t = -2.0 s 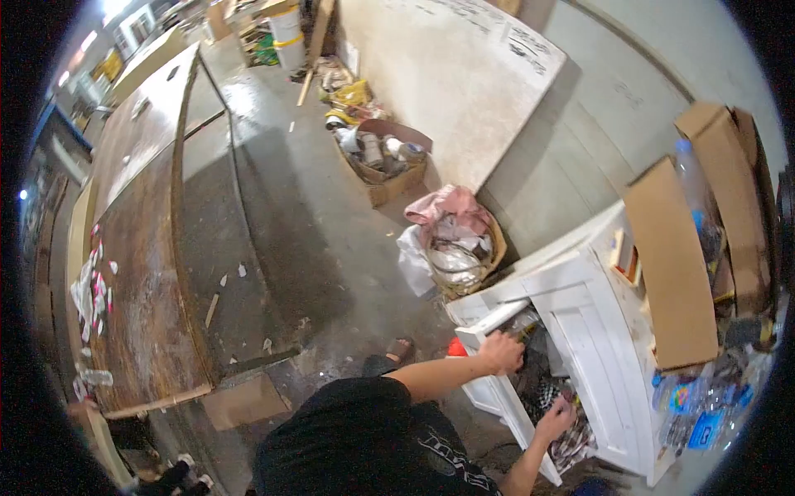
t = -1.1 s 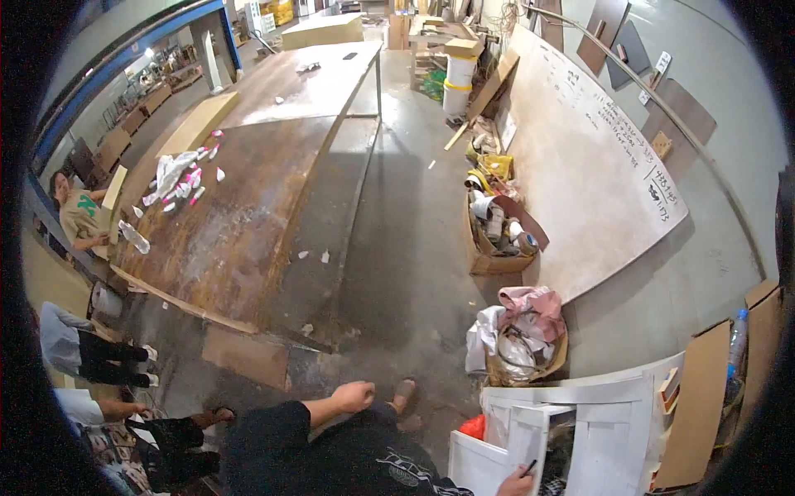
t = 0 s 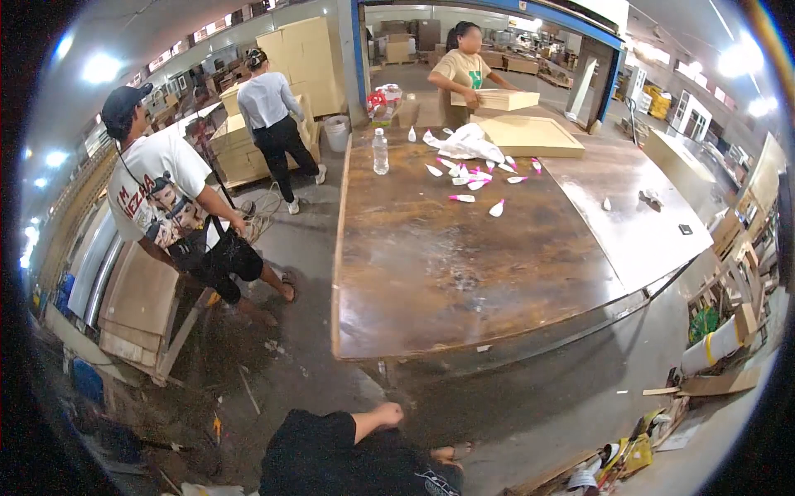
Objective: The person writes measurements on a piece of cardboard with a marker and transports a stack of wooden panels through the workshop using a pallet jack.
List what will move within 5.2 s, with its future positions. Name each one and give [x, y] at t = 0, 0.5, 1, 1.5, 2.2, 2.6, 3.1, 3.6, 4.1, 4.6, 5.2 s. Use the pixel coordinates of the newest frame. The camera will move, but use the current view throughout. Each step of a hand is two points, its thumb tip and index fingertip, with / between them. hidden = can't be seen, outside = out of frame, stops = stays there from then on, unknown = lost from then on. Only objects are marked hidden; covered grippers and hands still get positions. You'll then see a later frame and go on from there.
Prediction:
black marker: hidden [590, 414] [640, 404] [672, 393] [696, 363] [713, 313] [723, 264] [712, 276] [713, 256] [719, 233] [716, 226]
left hand: [402, 415]/[397, 418] [477, 423]/[469, 425] [587, 366]/[579, 371] [625, 342]/[617, 345] [677, 295]/[672, 297] [713, 274]/[709, 277] [710, 249]/[708, 252] [695, 228]/[693, 230] [695, 226]/[692, 229] [699, 223]/[697, 226] [704, 215]/[703, 218]
right hand: [491, 495]/outside [584, 413]/[580, 422] [616, 446]/[612, 453] [669, 386]/[665, 392] [694, 360]/[692, 367] [700, 338]/[698, 345] [723, 261]/[721, 267] [712, 272]/[710, 278] [712, 253]/[712, 259] [717, 231]/[717, 235] [715, 225]/[715, 228]

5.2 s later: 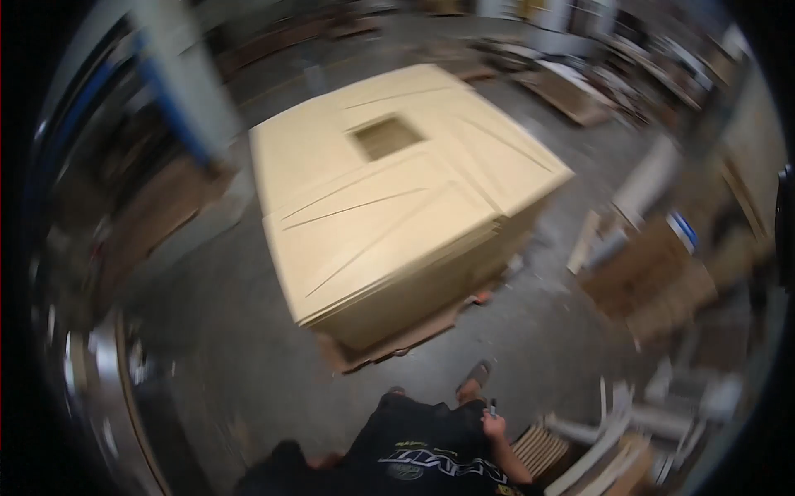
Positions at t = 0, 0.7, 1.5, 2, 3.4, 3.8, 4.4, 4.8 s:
black marker: [493, 409] [511, 305] [331, 368] [225, 328] [136, 233] [138, 238] [108, 252] [99, 257]
left hand: [347, 436]/[347, 437] [461, 462]/[462, 462] [356, 468]/[358, 466] [257, 427]/[266, 427] [148, 314]/[151, 318] [119, 285]/[123, 287] [112, 293]/[114, 295] [98, 297]/[100, 298]
right hand: [485, 409]/[481, 417] [509, 311]/[516, 319] [332, 374]/[344, 373] [225, 336]/[234, 338] [134, 237]/[139, 236] [135, 243]/[140, 243] [106, 252]/[110, 253] [97, 258]/[100, 258]

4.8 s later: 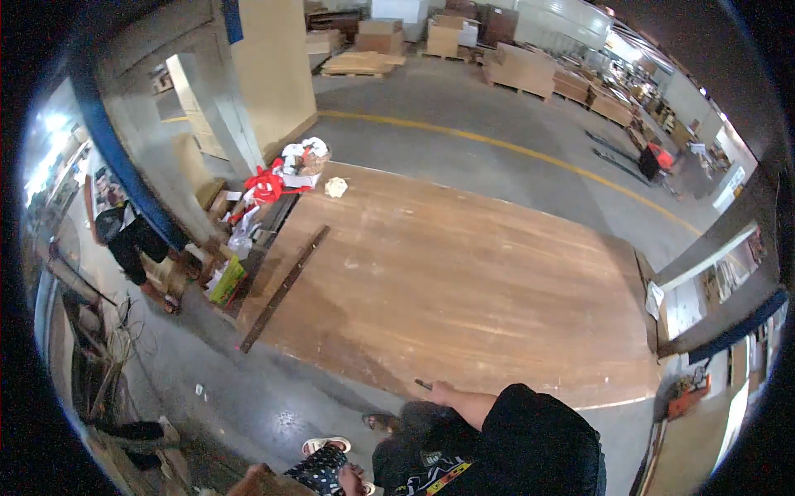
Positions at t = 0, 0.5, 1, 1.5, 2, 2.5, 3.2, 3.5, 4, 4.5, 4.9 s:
black marker: [425, 386] [361, 372] [278, 319] [201, 310] [228, 305] [232, 287] [243, 261] [252, 273] [237, 282] [259, 279] [250, 286]
flat brown cardboard piece: hidden hidden [209, 289] [210, 287] [242, 274] [240, 273] [250, 289] [262, 300] [247, 299] [263, 310] [251, 311]
open cardboard box of glue bottles: [225, 280] [225, 280] [225, 280] [225, 280] [228, 280] [236, 277] [233, 289] [235, 296] [228, 296] stops
left hand: [352, 459]/[356, 461] [281, 414]/[286, 418] [248, 395]/[254, 398] [228, 334]/[229, 333] [227, 303]/[228, 309] [245, 301]/[243, 303] [239, 316]/[241, 319] [236, 319]/[239, 325] [237, 322]/[242, 329] [205, 297]/[209, 303] [239, 313]/[243, 306]
right hand: [416, 386]/[423, 384] [354, 371]/[365, 374] [270, 322]/[278, 325] [202, 311]/[201, 304] [231, 300]/[226, 299] [231, 289]/[231, 288] [239, 272]/[245, 269] [248, 276]/[259, 268] [238, 286]/[239, 280] [257, 290]/[263, 289] [247, 291]/[253, 289]

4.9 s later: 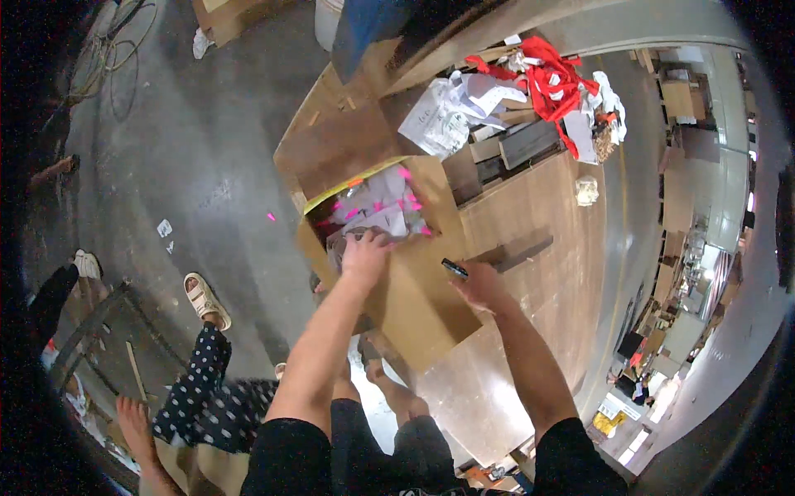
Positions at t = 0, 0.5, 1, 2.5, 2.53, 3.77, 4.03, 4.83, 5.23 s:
black marker: [456, 269] [500, 297] hidden hidden hidden outside outside outside outside
flat brown cardboard piece: [422, 304] [432, 308] [420, 302] [398, 396] [396, 398] outside outside outside outside
open cardboard box of glue bottles: [376, 216] [363, 224] [367, 213] [353, 272] [353, 272] hidden hidden hidden hidden
left hand: [380, 262]/[391, 246] [403, 248]/[398, 244] [412, 230]/[427, 209] [370, 467]/[363, 451] [367, 477]/[359, 460] outside outside outside outside
right hand: [449, 278]/[453, 271] [514, 276]/[479, 271] [463, 305]/[469, 289] [454, 398]/[438, 383] [445, 405]/[431, 390] outside outside outside outside

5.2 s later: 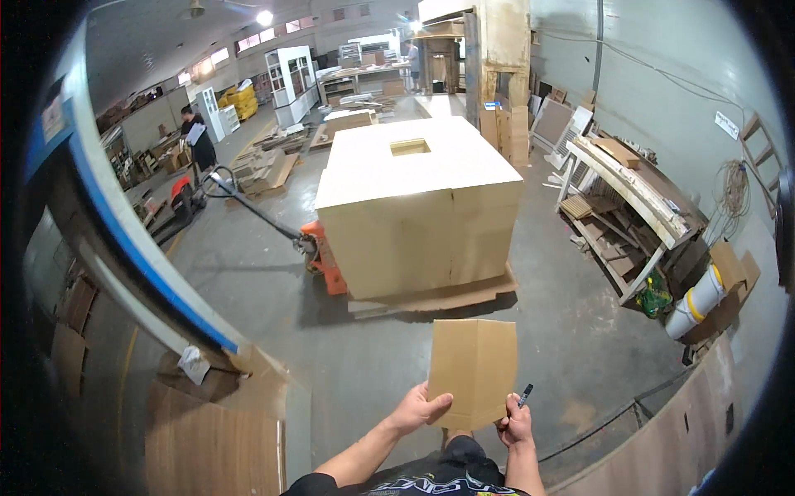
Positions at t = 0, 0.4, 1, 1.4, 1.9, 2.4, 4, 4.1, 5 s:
black marker: [522, 399] [513, 229] [483, 182] [455, 158] [430, 160] stops
flat brown cardboard piece: [473, 372] [428, 256] [441, 187] stops
left hand: [446, 390]/[451, 382] [411, 250]/[413, 253] [422, 176]/[416, 185] [423, 168]/[426, 172] [417, 161]/[413, 160] stops
right hand: [512, 393]/[508, 396] [506, 222]/[502, 225] [484, 177]/[477, 182] [450, 157]/[449, 162] [426, 159]/[425, 157] stops

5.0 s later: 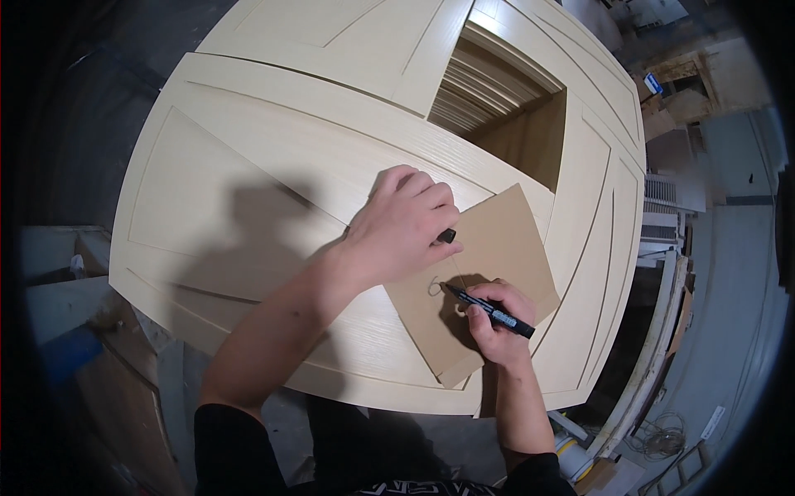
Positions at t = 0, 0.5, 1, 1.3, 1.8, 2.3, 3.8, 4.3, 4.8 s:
black marker: [489, 311] [495, 306] [497, 305] [498, 297] [514, 290] [513, 285] [530, 278] [526, 276] [537, 281]
right hand: [474, 300]/[477, 292] [475, 292]/[480, 282] [473, 295]/[473, 288] [481, 286]/[485, 278] [497, 278]/[499, 274] [494, 274]/[496, 271] [511, 264]/[513, 257] [509, 261]/[511, 255] [524, 270]/[520, 267]

